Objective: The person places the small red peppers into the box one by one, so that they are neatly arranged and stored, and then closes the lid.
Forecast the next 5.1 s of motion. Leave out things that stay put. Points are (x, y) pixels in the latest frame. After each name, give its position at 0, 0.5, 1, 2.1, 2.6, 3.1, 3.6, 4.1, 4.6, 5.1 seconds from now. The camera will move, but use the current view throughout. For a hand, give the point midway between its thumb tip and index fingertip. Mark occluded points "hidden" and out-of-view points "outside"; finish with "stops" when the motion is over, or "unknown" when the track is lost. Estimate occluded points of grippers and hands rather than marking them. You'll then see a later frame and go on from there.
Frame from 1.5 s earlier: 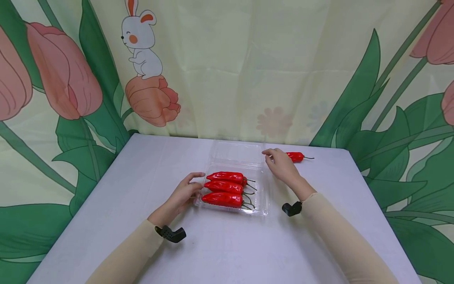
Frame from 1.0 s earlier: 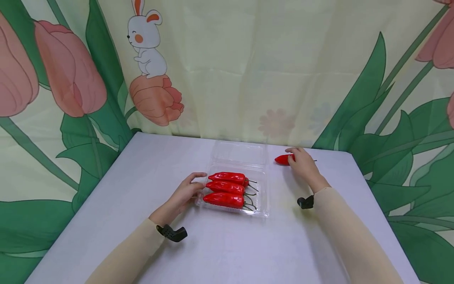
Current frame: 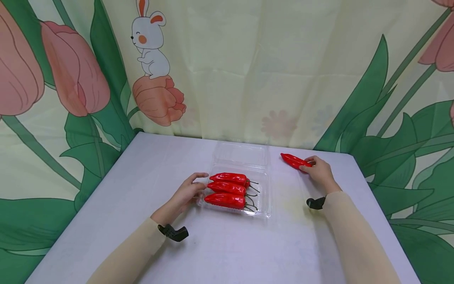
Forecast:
small red pepper: (296, 163) (297, 163) (292, 163) (272, 161) (256, 165) (245, 168) (237, 169) (230, 170) (234, 166) (234, 166)
right hand: (308, 165) (309, 165) (304, 165) (284, 162) (267, 165) (255, 167) (249, 167) (245, 168) (246, 167) (250, 165)

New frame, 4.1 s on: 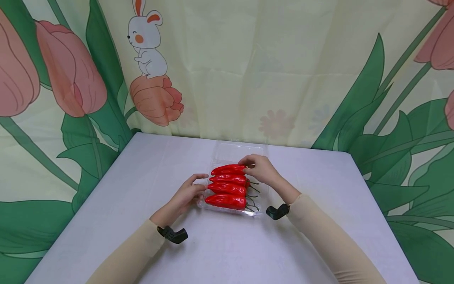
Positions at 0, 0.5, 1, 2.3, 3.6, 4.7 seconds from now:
clear plastic box with hinged lid: (237, 184) (237, 184) (237, 184) (237, 184) (243, 172) (243, 177)
left hand: (209, 182) (209, 182) (209, 182) (212, 155) (216, 150) (214, 166)
right hand: (243, 168) (245, 166) (248, 165) (269, 163) (276, 156) (278, 171)

